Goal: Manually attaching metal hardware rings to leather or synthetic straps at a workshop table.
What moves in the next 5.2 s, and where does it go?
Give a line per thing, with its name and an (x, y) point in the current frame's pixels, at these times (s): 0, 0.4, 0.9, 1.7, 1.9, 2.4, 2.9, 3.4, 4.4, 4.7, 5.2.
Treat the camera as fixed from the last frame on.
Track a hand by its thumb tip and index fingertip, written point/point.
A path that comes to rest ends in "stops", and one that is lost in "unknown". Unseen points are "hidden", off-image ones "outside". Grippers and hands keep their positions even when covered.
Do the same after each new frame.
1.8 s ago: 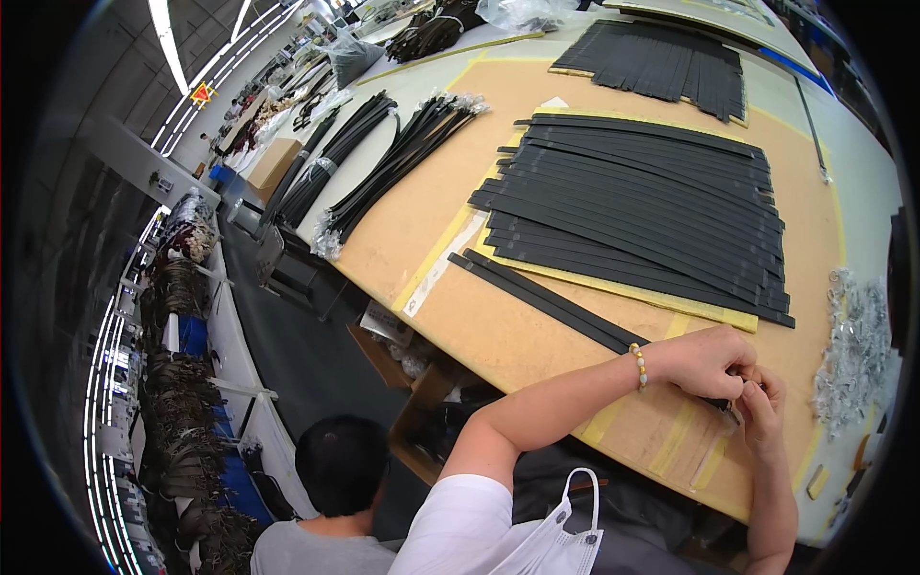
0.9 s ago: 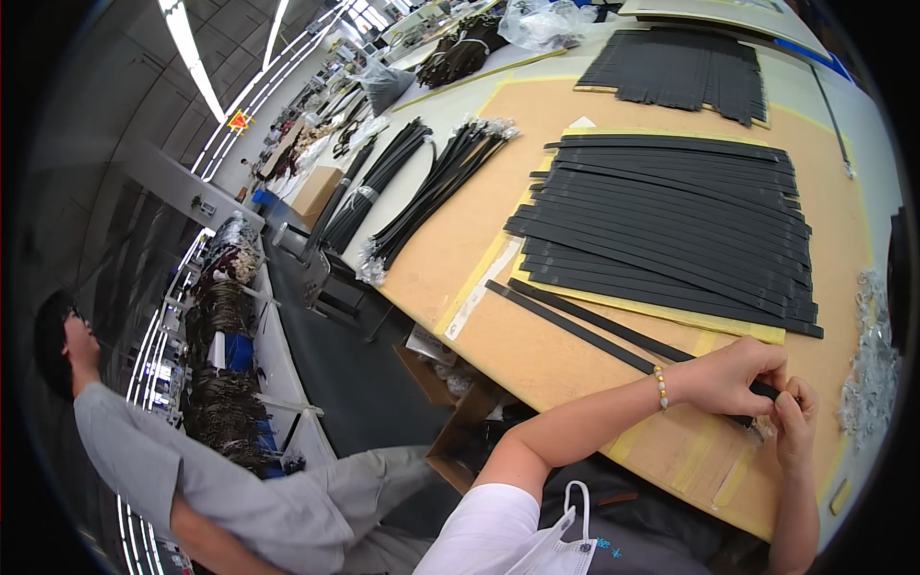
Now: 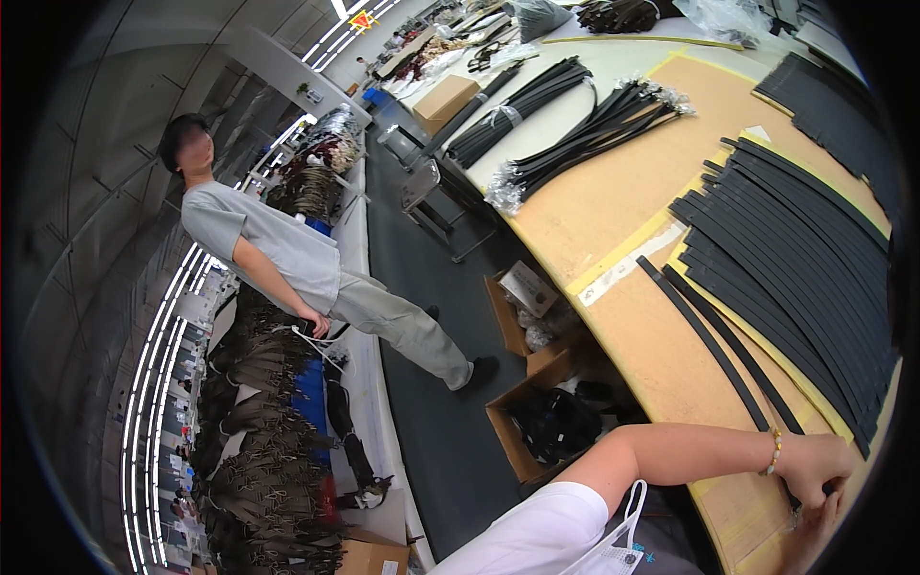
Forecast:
black strap with metal clasp: (750, 362) (732, 352) (732, 355) (732, 371) (734, 367) (733, 366) (728, 369) (748, 394) (762, 412) (761, 405) (757, 403)
left hand: (816, 499)/(822, 494) (813, 504)/(823, 491) (813, 494)/(821, 489) (806, 505)/(815, 484) (810, 504)/(819, 485) (811, 497)/(820, 478) (807, 501)/(816, 487) (813, 499)/(844, 476) (806, 479)/(819, 462) (800, 485)/(812, 468) (795, 482)/(806, 466)
right hand: (827, 479)/(825, 452) (826, 450)/(822, 425) (835, 471)/(832, 446) (816, 501)/(811, 513) (818, 497)/(814, 509) (824, 504)/(818, 503) (816, 504)/(820, 481) (801, 494)/(789, 505) (826, 481)/(810, 503) (822, 482)/(808, 503) (817, 491)/(804, 511)

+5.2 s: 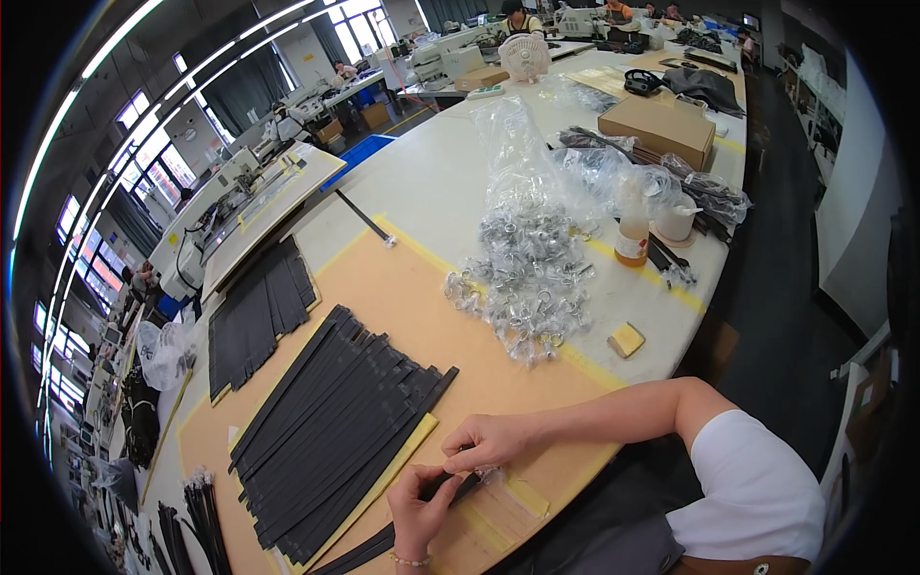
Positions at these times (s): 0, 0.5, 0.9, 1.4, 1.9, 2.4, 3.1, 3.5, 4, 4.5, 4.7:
black strap with metal clasp: (382, 538) (386, 534) (387, 531) (385, 533) (382, 531) (379, 534) (396, 496) (401, 514) (411, 505) stops
plain black strap: hidden hidden hidden hidden hidden hidden hidden hidden (366, 482) (382, 478) (397, 470)
plain black strap: hidden hidden hidden hidden hidden hidden hidden hidden (360, 479) (374, 474) (392, 456)
left hand: (459, 480)/(442, 473) (463, 477)/(445, 471) (464, 473)/(449, 467) (458, 476)/(442, 471) (456, 477)/(439, 471) (460, 481)/(445, 477) (354, 523)/(351, 524) (337, 550)/(331, 551) (335, 551)/(328, 548) (326, 537)/(317, 529) (336, 526)/(328, 520)
right hand: (451, 467)/(479, 465) (454, 468)/(472, 464) (435, 374)/(406, 301) (440, 471)/(439, 459) (451, 465)/(473, 470) (448, 477)/(473, 474) (443, 420)/(457, 422) (464, 445)/(484, 440) (449, 404)/(433, 389) (465, 402)/(461, 391) (463, 405)/(460, 391)

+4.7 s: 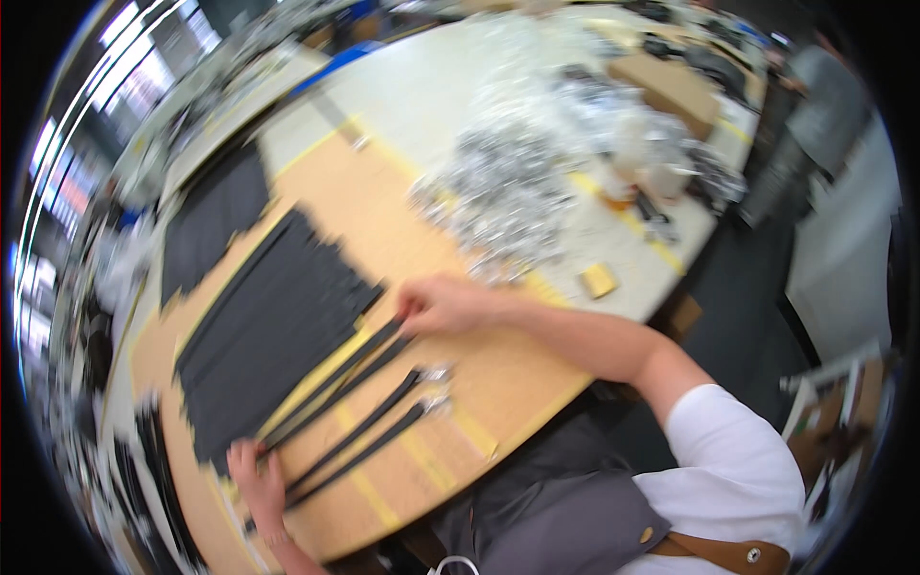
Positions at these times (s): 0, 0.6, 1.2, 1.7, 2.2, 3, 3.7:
plain black strap: (333, 398) (325, 393) (289, 439) stops
plain black strap: (328, 382) (308, 399) (283, 420) stops
left hand: (271, 460)/(264, 453) (349, 384)/(343, 369) (355, 385)/(342, 371) (356, 386)/(345, 376) stops
right hand: (406, 330)/(404, 314) (371, 344)/(373, 340) (376, 351)/(372, 336) (376, 359)/(373, 348) (377, 361)/(374, 351) (379, 319)/(371, 275) (419, 424)/(399, 407)

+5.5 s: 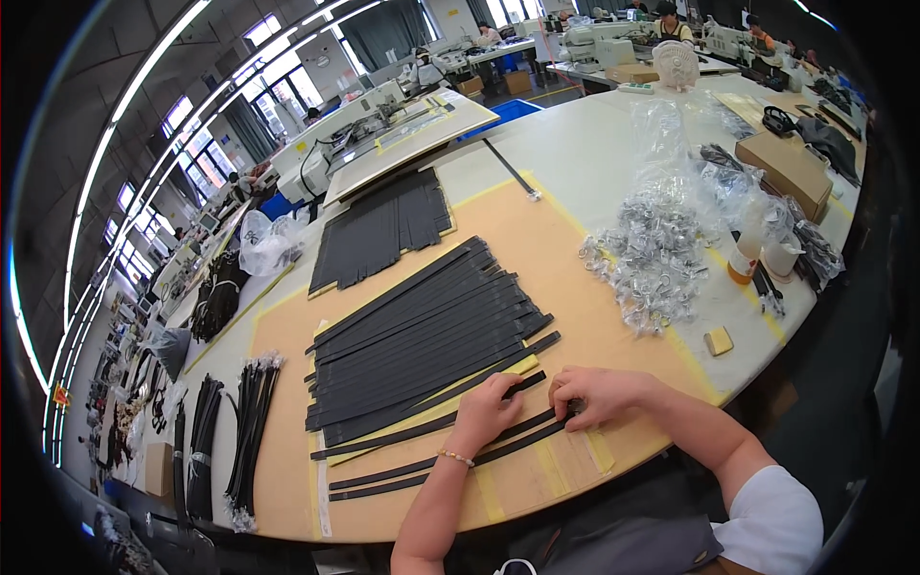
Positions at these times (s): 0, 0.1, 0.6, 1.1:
plain black strap: (428, 427) (425, 429) (439, 430) (449, 425)
left hand: (521, 393)/(519, 380) (518, 386)/(514, 372) (539, 383)/(535, 370) (539, 382)/(538, 369)
right hand: (568, 429)/(562, 420) (570, 425)/(562, 415) (574, 383)/(566, 386) (559, 523)/outside

